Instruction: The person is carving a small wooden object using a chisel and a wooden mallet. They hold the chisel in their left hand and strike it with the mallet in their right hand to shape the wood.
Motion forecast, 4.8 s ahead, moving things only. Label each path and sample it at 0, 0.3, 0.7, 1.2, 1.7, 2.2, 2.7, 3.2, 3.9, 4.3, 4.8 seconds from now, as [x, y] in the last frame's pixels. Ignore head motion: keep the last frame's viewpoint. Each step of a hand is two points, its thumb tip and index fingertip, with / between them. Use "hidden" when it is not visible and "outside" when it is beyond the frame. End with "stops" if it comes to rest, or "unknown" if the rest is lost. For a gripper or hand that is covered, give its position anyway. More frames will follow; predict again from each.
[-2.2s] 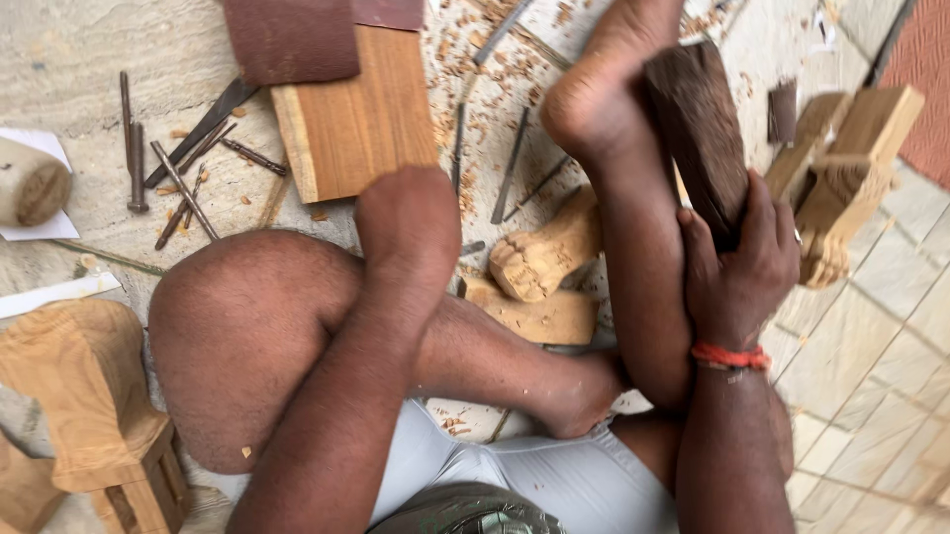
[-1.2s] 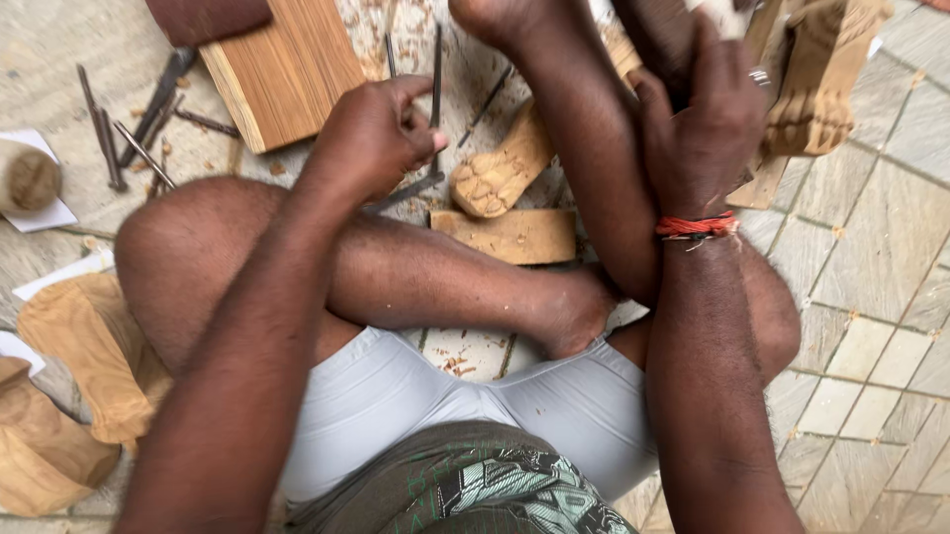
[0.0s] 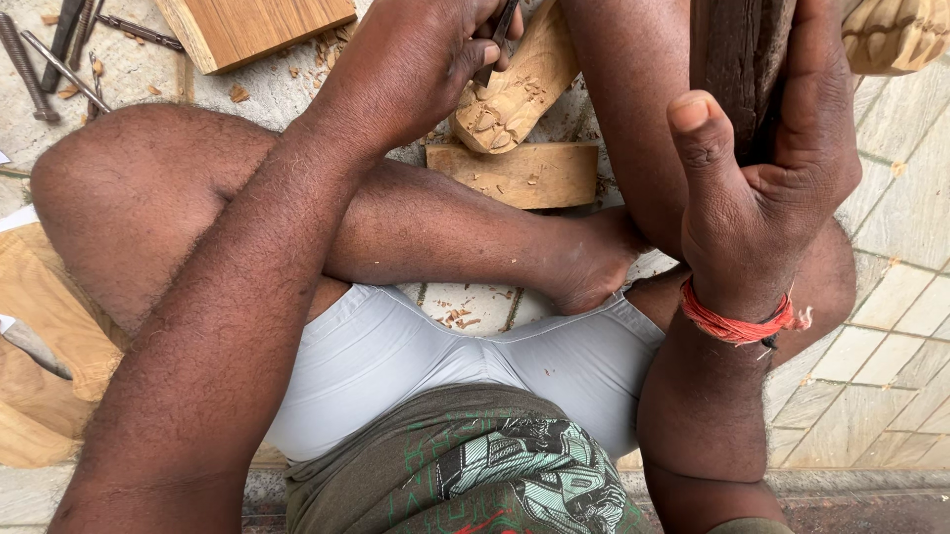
dark wooden mallet: [738, 74] [723, 70] [683, 67] [704, 85] [681, 92] [713, 107] [691, 115] [649, 116] [706, 138] [708, 144] [695, 144]
dark narrow steel chisel: [500, 33] [505, 31] [515, 31] [530, 27] [543, 41] [524, 38] [542, 43] [547, 55] [552, 30] [568, 53] [573, 51]
left hand: [504, 56]/[508, 34] [504, 57]/[507, 35] [508, 55]/[512, 29] [508, 52]/[515, 29] [499, 58]/[519, 44] [506, 59]/[528, 27] [513, 42]/[514, 34] [504, 51]/[523, 48] [515, 40]/[534, 47] [525, 50]/[544, 44] [521, 43]/[517, 55]
right hand: [680, 128]/[802, 36] [645, 116]/[766, 6] [641, 125]/[735, 13] [643, 151]/[753, 60] [625, 158]/[740, 83] [657, 148]/[777, 82] [636, 164]/[759, 85] [618, 191]/[730, 125] [622, 206]/[747, 157] [616, 210]/[747, 165] [649, 211]/[760, 137]

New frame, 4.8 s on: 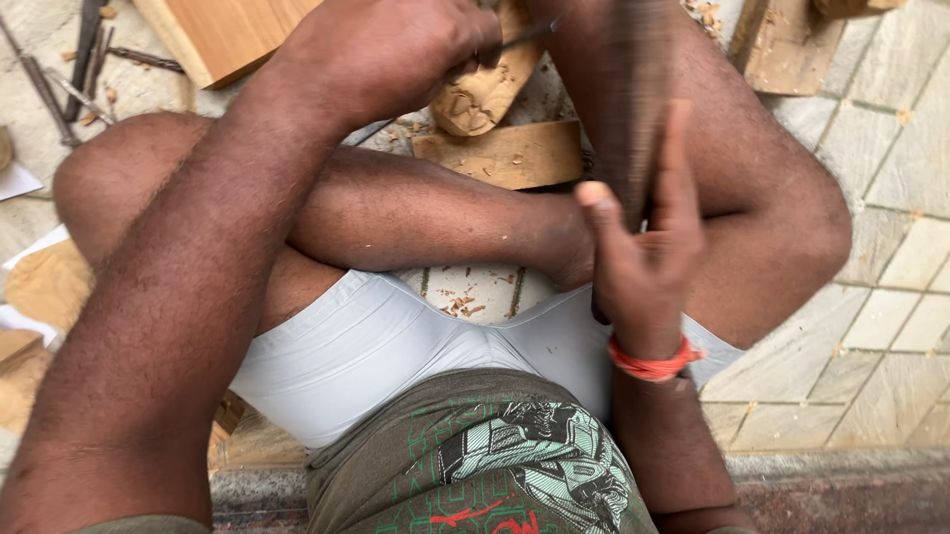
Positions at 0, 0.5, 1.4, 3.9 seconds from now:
dark wooden mallet: [632, 111] [729, 140] [711, 138] [617, 120]
dark narrow steel chisel: [508, 42] [369, 52] hidden hidden
steel chisel with flared tip: hidden [360, 40] [368, 73] hidden
left hand: [462, 43]/[463, 55] [330, 92]/[314, 91] [364, 51]/[355, 47] unknown
right hand: [599, 181]/[694, 96] [742, 153]/[749, 88] [707, 148]/[731, 77] [584, 147]/[588, 97]

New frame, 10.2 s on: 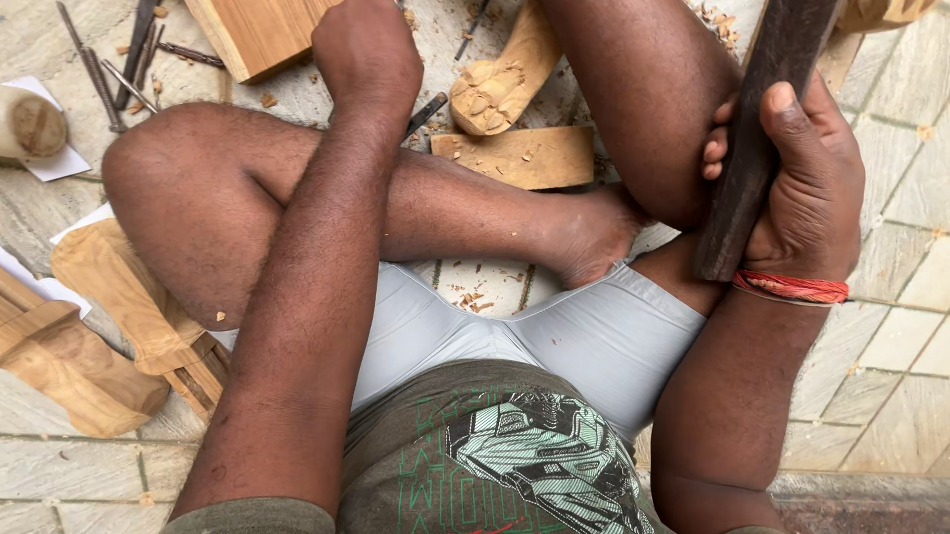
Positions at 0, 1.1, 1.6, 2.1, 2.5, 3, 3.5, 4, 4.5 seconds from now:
dark wooden mallet: [764, 119] [673, 90] [700, 95] [736, 101] [598, 67] [613, 82] [624, 94] [653, 109] [661, 116]
dark narrow steel chisel: hidden [423, 57] [425, 56] [438, 59] [460, 57] hidden hidden hidden hidden
left hand: [385, 35]/[378, 39] [438, 49]/[421, 51] [448, 58]/[424, 51] [456, 61]/[434, 52] [474, 60]/[450, 53] [473, 53]/[457, 59] [498, 73]/[483, 62] [658, 260]/[666, 238] [654, 264]/[668, 239]
right hand: [784, 95]/[763, 77] [651, 88]/[693, 32] unknown

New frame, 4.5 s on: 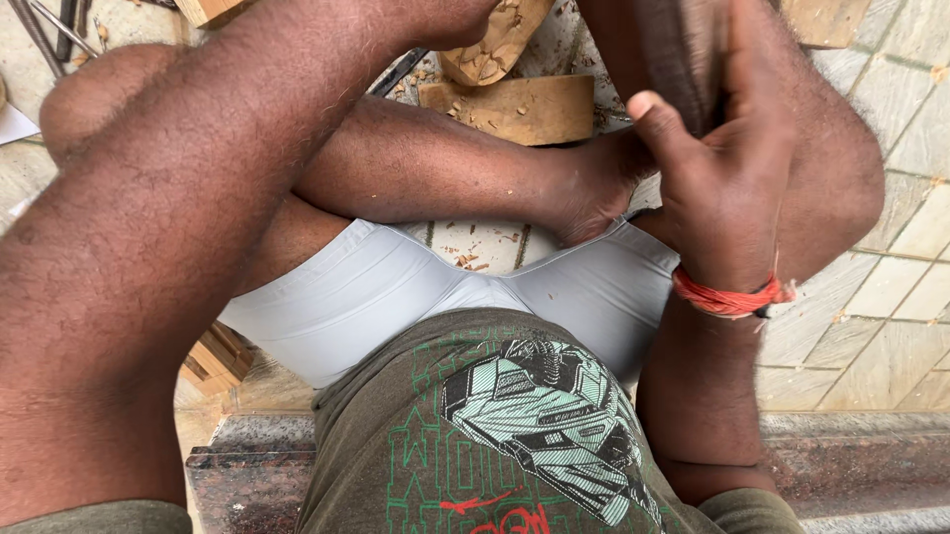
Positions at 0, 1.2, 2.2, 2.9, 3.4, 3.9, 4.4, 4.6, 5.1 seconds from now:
dark wooden mallet: [683, 59] [697, 116] [692, 72] [697, 79] [705, 106] [632, 90] [692, 88] [686, 88] [665, 76]
left hand: [668, 234]/[685, 205] [634, 244]/[663, 212] [641, 248]/[691, 182] [649, 241]/[691, 183] [650, 232]/[684, 179] [652, 233]/[682, 186] [665, 222]/[689, 179] stops
right hand: [641, 111]/[722, 16] [643, 191]/[723, 103] [629, 122]/[728, 30] [627, 129]/[733, 47] [647, 144]/[751, 60] [598, 141]/[701, 52] [630, 115]/[743, 56] [631, 118]/[739, 59] [608, 128]/[709, 61]

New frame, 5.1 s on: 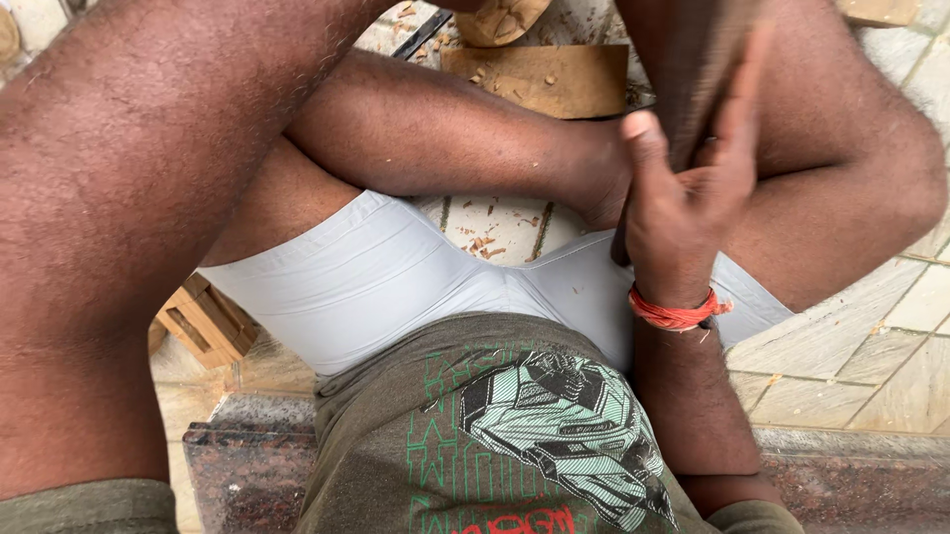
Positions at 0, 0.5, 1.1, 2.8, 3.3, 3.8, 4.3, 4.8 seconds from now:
dark wooden mallet: [698, 74] [671, 75] [689, 71] [684, 25] [751, 53] [831, 112] [817, 114] [861, 48]
right hand: [631, 127]/[748, 59] [636, 136]/[743, 54] [644, 120]/[753, 22] [660, 92]/outside [693, 132]/outside [810, 131]/[844, 73] [785, 108]/[856, 25] [789, 102]/[840, 38]

